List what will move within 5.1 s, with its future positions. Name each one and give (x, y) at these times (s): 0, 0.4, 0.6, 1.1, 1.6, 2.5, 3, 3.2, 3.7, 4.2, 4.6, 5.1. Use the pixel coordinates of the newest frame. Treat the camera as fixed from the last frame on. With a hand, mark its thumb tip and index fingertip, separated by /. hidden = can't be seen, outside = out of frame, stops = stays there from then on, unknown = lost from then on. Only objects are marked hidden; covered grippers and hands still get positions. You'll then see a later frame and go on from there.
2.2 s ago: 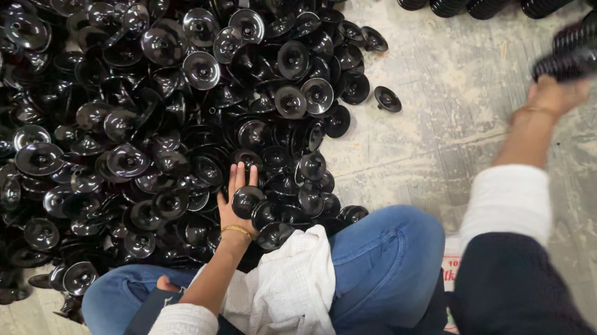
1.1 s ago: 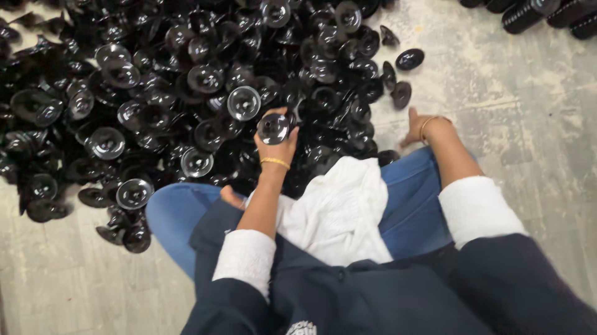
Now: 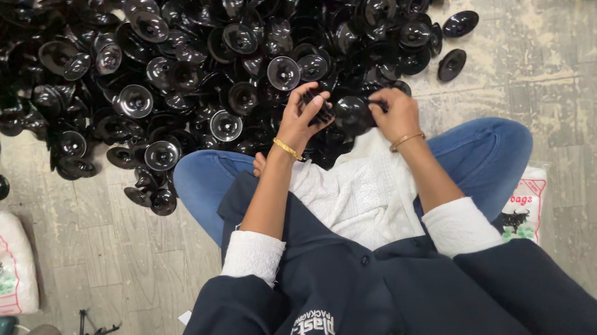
stack of black plastic discs: (317, 105) (332, 106) (328, 102) (330, 102) (331, 102) (297, 94) (316, 93) (322, 96) (321, 94) (334, 109) (330, 99) (333, 102)
left hand: (319, 99)/(316, 85) (353, 118)/(340, 83) (345, 113)/(328, 77) (347, 115)/(332, 83) (343, 113)/(329, 82) (300, 93)/(292, 78) (321, 97)/(308, 74) (322, 98)/(317, 78) (320, 98)/(314, 76) (339, 115)/(341, 91) (330, 102)/(325, 81) (315, 95)/(325, 87)
right hand: (372, 106)/(373, 97) (379, 93)/(382, 83) (370, 96)/(371, 84) (358, 103)/(352, 89) (359, 95)/(367, 67) (341, 67)/(339, 26) (331, 87)/(331, 79) (333, 101)/(329, 89) (374, 66)/(369, 61) (346, 84)/(339, 69) (359, 72)/(365, 68) (354, 100)/(350, 89)

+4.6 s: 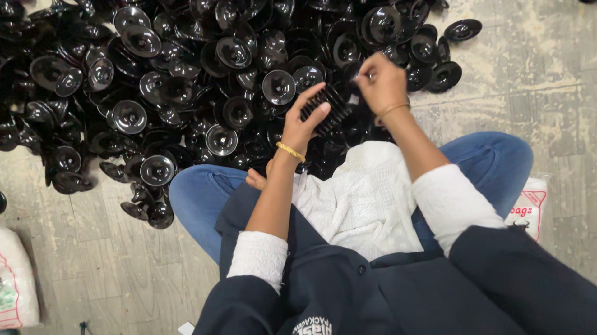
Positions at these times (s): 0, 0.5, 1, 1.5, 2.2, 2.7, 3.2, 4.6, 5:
stack of black plastic discs: (326, 110) (330, 112) (345, 101) (486, 101) outside outside (585, 38) hidden hidden
left hand: (328, 107)/(323, 86) (313, 101)/(323, 92) (300, 93)/(336, 101) (263, 94)/(281, 85) (269, 98)/(287, 87) (301, 131)/(289, 104) (280, 155)/(264, 120) (307, 130)/(293, 93) (300, 112)/(292, 86)
right hand: (358, 76)/(364, 71) (353, 105)/(348, 95) (337, 134)/(337, 90) (480, 114)/(491, 102) (373, 98)/(374, 74) (533, 53)/(535, 47) outside (468, 149)/(446, 161) (393, 80)/(394, 70)

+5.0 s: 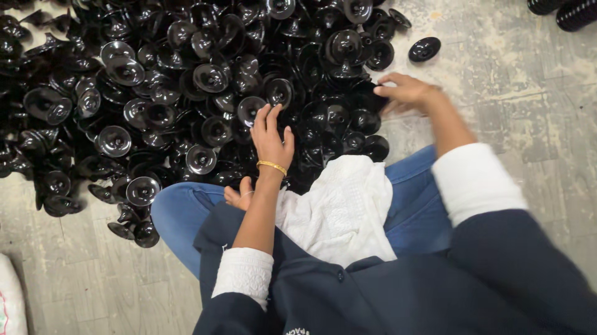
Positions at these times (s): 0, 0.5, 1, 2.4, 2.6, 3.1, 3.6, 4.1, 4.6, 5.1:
stack of black plastic discs: hidden hidden (310, 123) (296, 129) (297, 126) (291, 125) (309, 121) (313, 125) (292, 125) (294, 126)
left hand: (288, 128)/(279, 105) (280, 119)/(276, 104) (309, 122)/(308, 100) (288, 116)/(287, 102) (301, 117)/(294, 104) (296, 117)/(285, 103) (320, 132)/(309, 104) (321, 131)/(308, 103) (313, 128)/(293, 109) (307, 126)/(294, 105)
right hand: (377, 94)/(378, 85) (353, 96)/(353, 87) (313, 123)/(314, 100) (313, 87)/(321, 77) (334, 95)/(333, 86) (319, 104)/(300, 94) (332, 129)/(327, 115) (331, 137)/(327, 124) (315, 81)/(316, 64) (325, 135)/(309, 116)

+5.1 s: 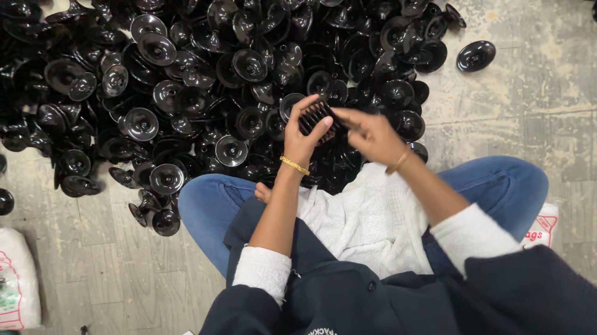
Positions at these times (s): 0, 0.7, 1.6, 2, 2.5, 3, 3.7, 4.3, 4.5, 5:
stack of black plastic discs: (316, 118) (324, 118) (337, 123) (345, 125) (335, 117) (339, 118) (333, 114) (342, 113) (339, 118) (363, 123)
left hand: (331, 120)/(318, 96) (334, 120)/(323, 92) (343, 125)/(338, 93) (341, 121)/(341, 96) (329, 113)/(329, 97) (326, 113)/(330, 98) (320, 109)/(322, 94) (328, 111)/(332, 97) (327, 112)/(330, 99) (347, 119)/(356, 102)
right hand: (348, 132)/(334, 110) (349, 105)/(349, 92) (364, 121)/(369, 106) (364, 119)/(368, 104) (392, 86)/(394, 71) (374, 112)/(362, 100) (365, 110)/(367, 97) (369, 101)/(369, 82) (365, 115)/(362, 97) (390, 123)/(386, 105)

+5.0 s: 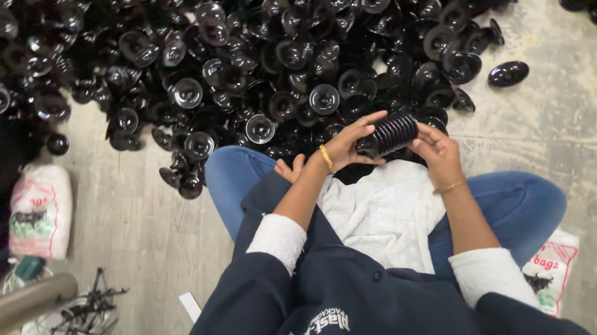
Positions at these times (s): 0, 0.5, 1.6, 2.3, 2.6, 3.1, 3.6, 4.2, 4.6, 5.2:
stack of black plastic discs: (387, 135) (366, 118) (373, 115) (377, 116) (382, 114) (462, 99) (513, 134) (513, 133) (513, 133) (505, 133)
black plastic disc: hidden hidden hidden hidden hidden hidden hidden (441, 147) (560, 116) (519, 129)
left hand: (372, 126)/(384, 113) (347, 109)/(351, 100) (351, 110)/(358, 102) (355, 112)/(361, 103) (362, 116)/(361, 102) (353, 130)/(346, 92) (336, 128)/(329, 99) stops
right hand: (415, 139)/(414, 121) (390, 130)/(391, 110) (383, 126)/(395, 105) (375, 131)/(399, 98) (375, 140)/(366, 112) (446, 114)/(487, 85) (521, 151)/(583, 119) (443, 159)/(462, 133) (574, 129)/(580, 120) (524, 146)/(527, 122)

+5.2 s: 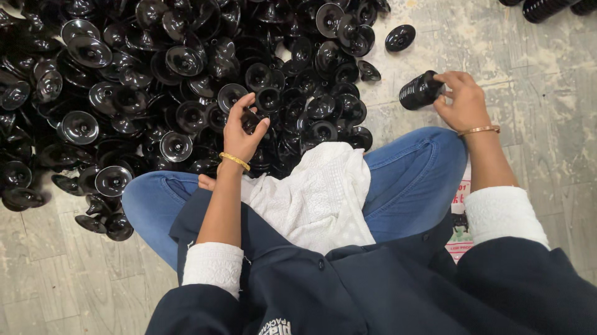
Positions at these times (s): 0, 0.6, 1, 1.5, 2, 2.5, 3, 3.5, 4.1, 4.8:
stack of black plastic discs: (421, 90) (416, 94) (417, 93) (461, 50) (501, 7) stops
stack of black plastic discs: (251, 121) (251, 122) (253, 121) (253, 126) (256, 124) (265, 114) (295, 117) (288, 119) stops
left hand: (267, 122)/(252, 95) (268, 122)/(253, 96) (269, 122)/(253, 96) (269, 127)/(254, 100) (267, 126)/(256, 98) (268, 113)/(259, 87) (305, 120)/(293, 93) (301, 118)/(293, 94) (291, 118)/(291, 100) (309, 130)/(297, 104)
right hand: (439, 98)/(436, 76) (433, 93)/(428, 88) (430, 94)/(429, 80) (421, 86)/(430, 68) (330, 63)/(344, 26) (336, 105)/(331, 97) (316, 114)/(316, 106) (333, 106)/(335, 98) (306, 131)/(307, 118) (340, 112)/(338, 91)

